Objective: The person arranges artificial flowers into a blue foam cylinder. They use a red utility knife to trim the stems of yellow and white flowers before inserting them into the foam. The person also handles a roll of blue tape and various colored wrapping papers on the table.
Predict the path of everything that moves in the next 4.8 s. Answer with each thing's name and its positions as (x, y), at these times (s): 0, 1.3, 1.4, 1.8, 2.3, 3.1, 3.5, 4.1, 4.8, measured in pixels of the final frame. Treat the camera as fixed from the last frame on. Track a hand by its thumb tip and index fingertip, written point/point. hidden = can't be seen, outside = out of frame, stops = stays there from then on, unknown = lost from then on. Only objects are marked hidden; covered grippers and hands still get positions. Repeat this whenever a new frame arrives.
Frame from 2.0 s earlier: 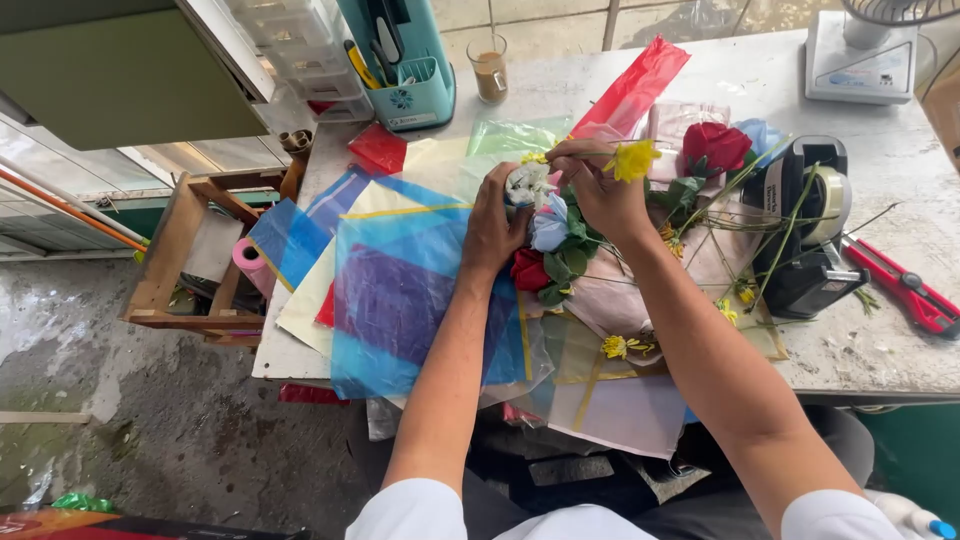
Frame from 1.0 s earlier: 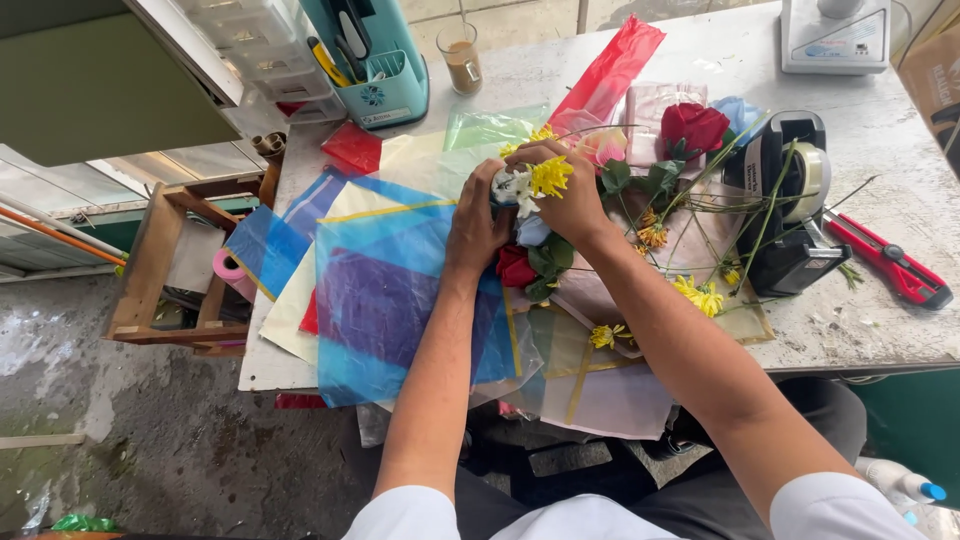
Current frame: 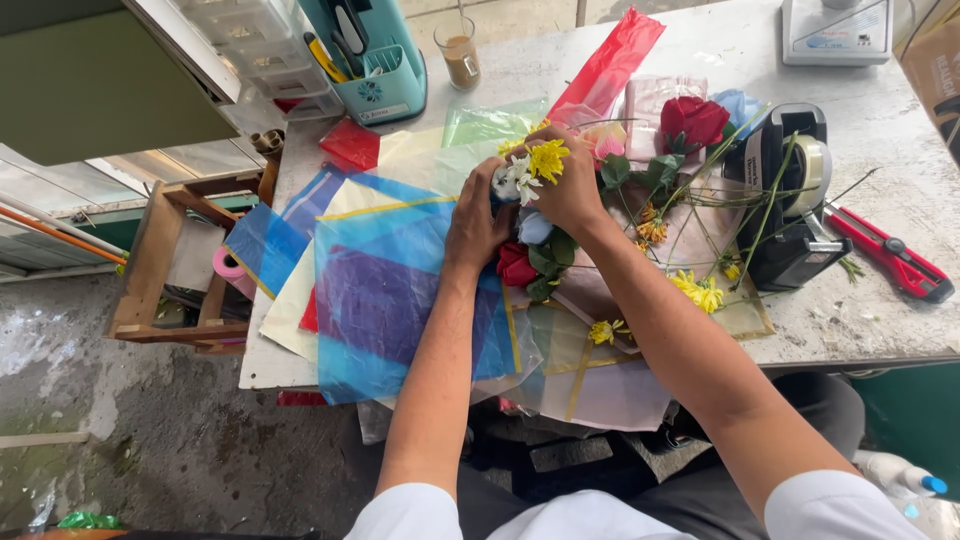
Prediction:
large yellow flower: (546, 160) (541, 144) (539, 141) (516, 121) (505, 114) stops
small yellow flower with long stem: (605, 332) (605, 332) (605, 332) (605, 332) (605, 332) (602, 290) (681, 138) (667, 137) (683, 17)
left hand: (516, 199)/(502, 157) (517, 197)/(497, 153) (522, 193)/(495, 152) (519, 191)/(480, 157) stops
right hand: (518, 170)/(513, 154) (528, 161)/(528, 163) (525, 155)/(525, 161) (602, 91)/(590, 77) (692, 272)/(683, 262) (635, 310)/(625, 310) (679, 183)/(678, 163) (667, 190)/(651, 186) (659, 129)/(636, 117)

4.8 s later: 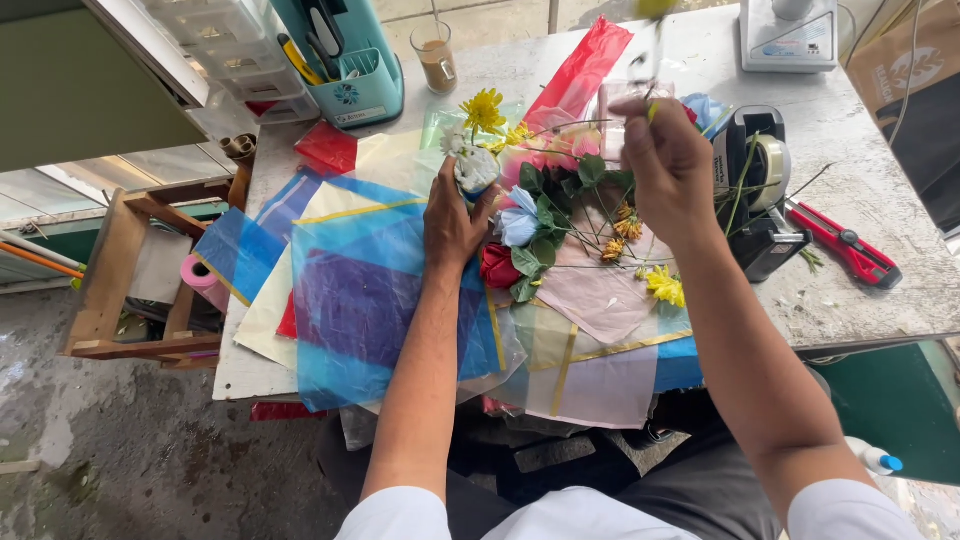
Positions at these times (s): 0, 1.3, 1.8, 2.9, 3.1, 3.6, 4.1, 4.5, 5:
blue foam cylinder with white flower: (475, 179) (478, 185) (463, 176) (427, 185) stops
large yellow flower: (483, 111) (502, 135) (433, 74) (388, 133) stops
small yellow flower with long stem: (655, 18) (610, 150) (640, 32) (555, 108) (559, 84) (508, 144) (519, 151) (723, 147) outside
left hand: (497, 189)/(456, 157) (505, 192)/(464, 158) (488, 180)/(446, 159) (384, 178)/(404, 176) (516, 250)/(535, 220) (563, 261)/(561, 255) (565, 272)/(570, 270) (603, 298)/(610, 295) (756, 310)/(748, 311)
right hand: (635, 125)/(613, 115) (508, 152)/(514, 156) (577, 111)/(558, 88) (524, 277)/(506, 285) (557, 278)/(534, 280) (586, 293)/(564, 307) (596, 284)/(588, 251) (635, 242)/(627, 257) (892, 255)/(876, 260)

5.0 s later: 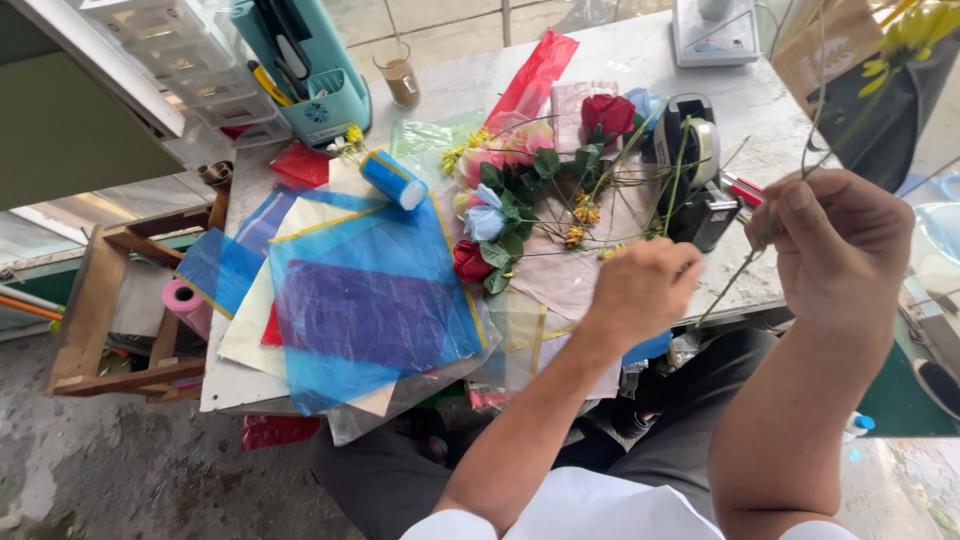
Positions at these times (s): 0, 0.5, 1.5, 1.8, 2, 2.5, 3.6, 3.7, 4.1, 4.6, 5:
small yellow flower with long stem: (907, 40) outside (527, 115) (476, 146) (531, 108) (480, 168) (420, 332) (432, 350) (445, 370) (453, 351) (441, 317)
red utility knife: (746, 192) (746, 192) (771, 211) (869, 163) (838, 204) (760, 235) (624, 281) (600, 287) (597, 292) (590, 290) (581, 296)
left hand: (699, 265)/(694, 269) (719, 237)/(737, 231) (583, 254)/(582, 254) (573, 248)/(578, 245) (586, 248)/(590, 245) (583, 254)/(581, 255) (545, 249)/(534, 252) (554, 254)/(544, 256) (562, 265)/(552, 269) (560, 257)/(550, 257) (565, 259)/(554, 254)
right hand: (788, 192)/(778, 198) (806, 249)/(796, 266) (775, 232)/(792, 214) (854, 187)/(847, 204) (755, 230)/(739, 243) (622, 240)/(669, 263) (623, 300)/(608, 279) (616, 308)/(588, 279) (578, 317)/(577, 298) (573, 317)/(583, 273) (595, 309)/(571, 268)

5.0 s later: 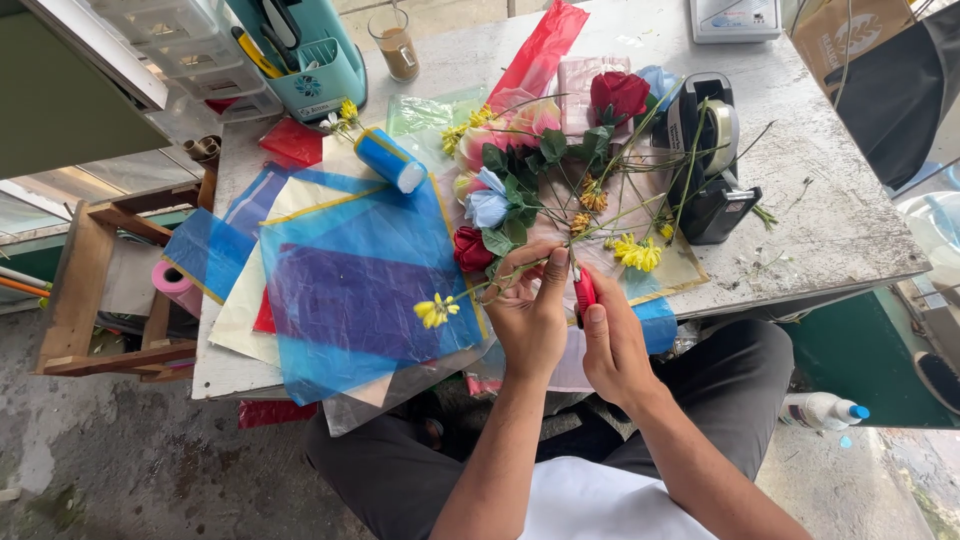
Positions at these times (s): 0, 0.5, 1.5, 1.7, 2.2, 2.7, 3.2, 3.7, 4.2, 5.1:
small yellow flower with long stem: (437, 310) (461, 310) (454, 292) (461, 322) (470, 357) (457, 317) (454, 296) (477, 289) (365, 203) (341, 206)
red utility knife: (585, 291) (611, 288) (667, 283) (630, 293) (615, 287) (673, 273) (681, 276) (673, 277) (827, 188) (637, 196)
left hand: (569, 252)/(558, 246) (594, 257)/(588, 251) (598, 261)/(594, 255) (597, 260)/(587, 250) (592, 270)/(585, 265) (605, 271)/(599, 267) (592, 260)/(588, 256) (615, 268)/(612, 265) (463, 249)/(468, 232) (423, 248)/(433, 239)
right hand: (599, 304)/(574, 259) (621, 306)/(615, 277) (688, 290)/(647, 277) (640, 309)/(611, 292) (624, 301)/(602, 283) (624, 276)/(629, 243) (631, 268)/(634, 269) (621, 267)/(624, 270) (791, 192)/(809, 181) (643, 230)/(654, 229)

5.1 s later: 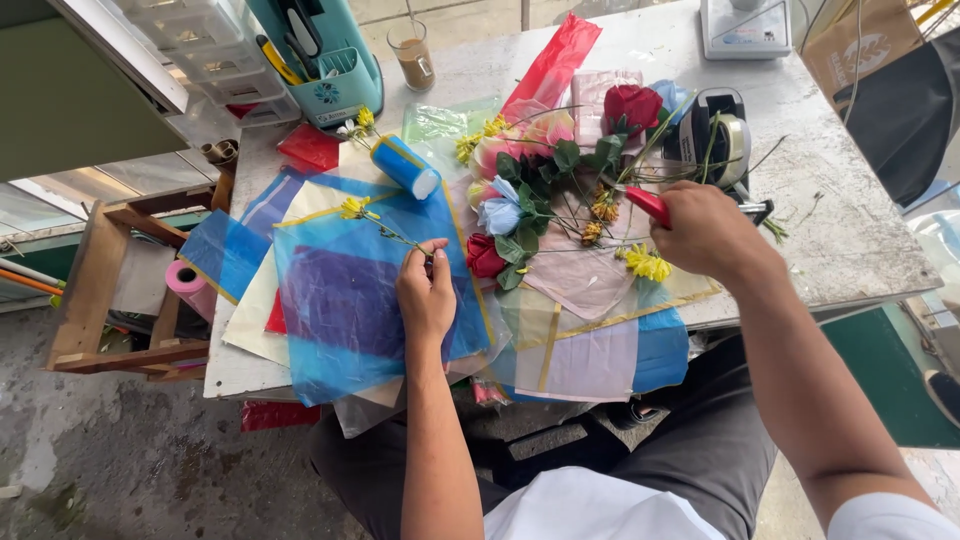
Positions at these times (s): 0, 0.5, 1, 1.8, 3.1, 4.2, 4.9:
blue foam cylinder with white flower: (405, 166) (405, 166) (405, 166) (405, 166) (455, 133) (495, 120) (508, 116)
large yellow flower: (365, 120) (365, 120) (365, 120) (365, 120) (415, 62) (493, 28) (512, 45)
small yellow flower with long stem: (357, 208) (352, 223) (370, 209) (504, 115) hidden (568, 69) (607, 8)
red utility knife: (648, 204) (840, 194) (867, 215) (523, 221) (563, 154) (573, 121) (593, 110)
left hand: (435, 252)/(446, 243) (437, 249)/(453, 251) (441, 247)/(456, 262) (502, 219)/(498, 235) (464, 139)/(427, 115) (538, 130)/(483, 108) (545, 138)/(496, 93)
right hand: (653, 238)/(664, 237) (824, 207)/(827, 236) (900, 158)/(862, 183) (515, 229)/(498, 206) (541, 148)/(542, 134) (540, 108)/(543, 107) (559, 99)/(557, 85)

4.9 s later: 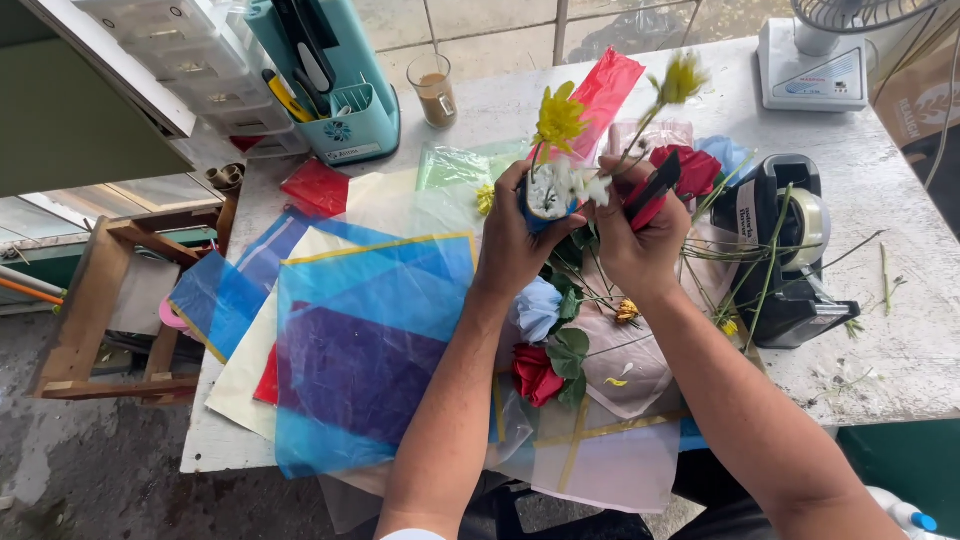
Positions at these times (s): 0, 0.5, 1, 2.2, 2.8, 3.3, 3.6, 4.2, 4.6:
large yellow flower: (559, 120) (579, 166) (590, 186) (616, 99) (635, 96) (617, 77) (632, 81) (641, 81) (644, 82)
small yellow flower with long stem: (679, 81) (708, 144) (695, 178) (754, 114) (754, 104) (755, 109) (732, 102) (755, 135) (735, 136)
red utility knife: (651, 197) (660, 205) (646, 216) (673, 194) (677, 185) (673, 179) (663, 182) (663, 189) (650, 188)
left hand: (587, 218)/(532, 162) (585, 230)/(544, 174) (585, 232)/(551, 177) (564, 234)/(548, 171) (570, 233)/(551, 173) (578, 228)/(554, 174) stops

